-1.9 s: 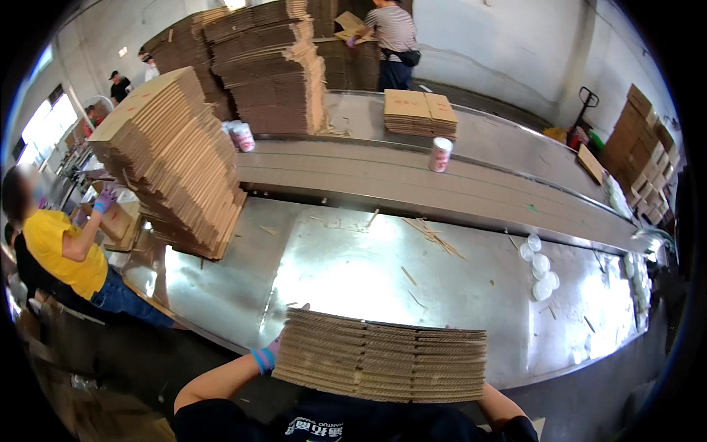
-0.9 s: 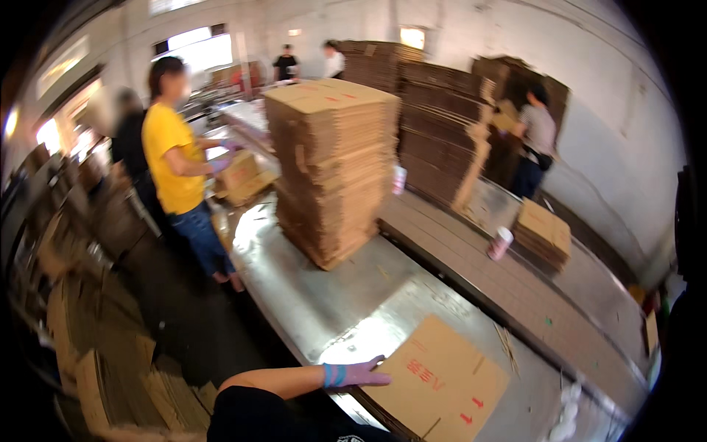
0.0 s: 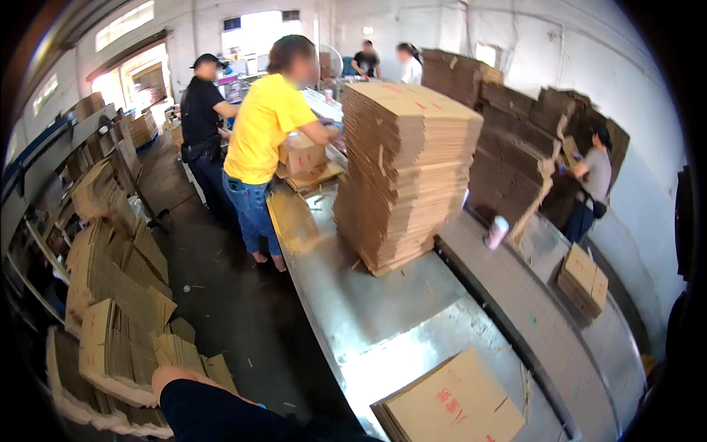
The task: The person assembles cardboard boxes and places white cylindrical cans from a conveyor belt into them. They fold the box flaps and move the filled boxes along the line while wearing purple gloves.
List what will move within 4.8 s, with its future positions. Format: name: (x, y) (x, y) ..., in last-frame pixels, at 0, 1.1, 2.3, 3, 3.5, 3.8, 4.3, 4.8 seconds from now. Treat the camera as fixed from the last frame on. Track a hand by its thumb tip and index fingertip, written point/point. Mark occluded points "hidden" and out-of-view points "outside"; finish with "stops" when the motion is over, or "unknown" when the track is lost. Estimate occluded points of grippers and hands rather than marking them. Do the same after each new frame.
left hand: (292, 425)/(301, 424) (288, 423)/(297, 425) outside outside outside (313, 434)/(316, 427) (414, 388)/(413, 355) (412, 395)/(429, 371)

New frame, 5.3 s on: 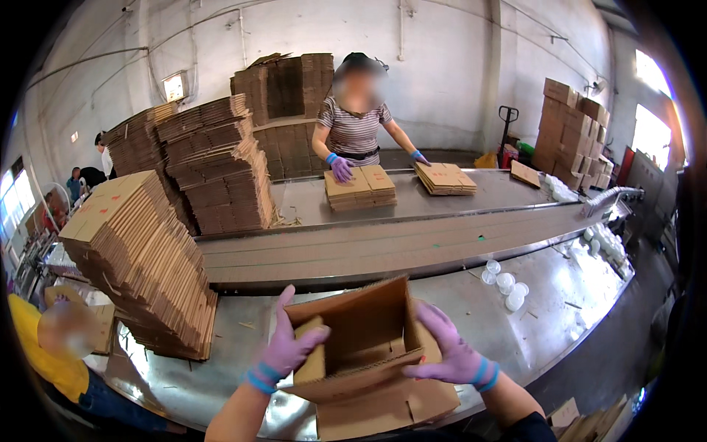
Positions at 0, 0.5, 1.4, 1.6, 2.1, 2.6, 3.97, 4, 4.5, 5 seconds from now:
cardboard box with red print: (356, 340) (382, 358) (383, 349) (365, 348) (367, 348) (372, 357) stops
left hand: (315, 327)/(291, 290) (330, 354)/(330, 335) (388, 397)/(395, 394) (357, 338)/(368, 340) (369, 320)/(372, 325) (360, 320)/(368, 326) (370, 315)/(375, 318) (370, 315)/(376, 319) (362, 319)/(368, 322) (369, 323)/(374, 328)
right hand: (410, 372)/(417, 311) (428, 338)/(427, 320) (394, 324)/(389, 319) (378, 337)/(375, 336) (385, 327)/(386, 326) (372, 327)/(377, 334) (385, 327)/(383, 329) (387, 329)/(382, 329) (377, 328)/(379, 332) (375, 332)/(380, 337)

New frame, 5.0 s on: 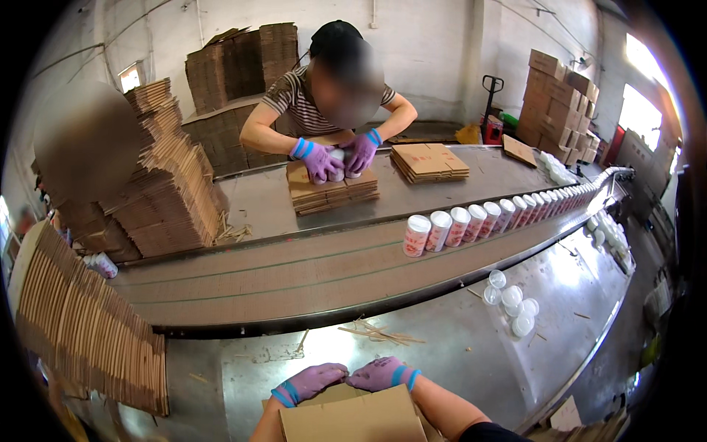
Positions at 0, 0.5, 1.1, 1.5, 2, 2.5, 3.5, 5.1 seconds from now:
cardboard box with red print: (351, 420) (348, 422) (345, 406) (345, 406) (345, 406) (345, 406) outside hidden
bunch of white cans with red print: hidden (441, 230) (441, 230) (341, 255) hidden hidden hidden hidden
bunch of white cans with red print: hidden hidden (456, 225) (456, 225) (456, 225) (317, 283) hidden hidden
left hand: (339, 372)/(347, 374) (345, 376)/(354, 375) (339, 335)/(337, 324) (333, 265)/(321, 233) (324, 382)/(322, 393) (314, 301)/(304, 267) unknown
right hand: (348, 383)/(356, 380) (349, 382)/(361, 384) (382, 290)/(381, 264) (347, 265)/(343, 227) (327, 378)/(330, 388) (328, 304)/(319, 263) unknown

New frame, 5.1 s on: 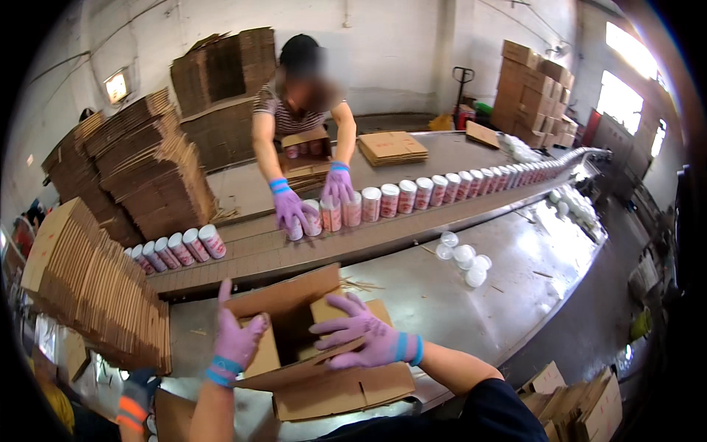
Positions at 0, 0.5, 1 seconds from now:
cardboard box with red print: (296, 329) (395, 313) (409, 320)
left hand: (257, 318)/(229, 285) (380, 369)/(371, 333) (372, 218)/(364, 191)
right hand: (335, 364)/(316, 328) (450, 341)/(446, 288) (386, 219)/(376, 183)

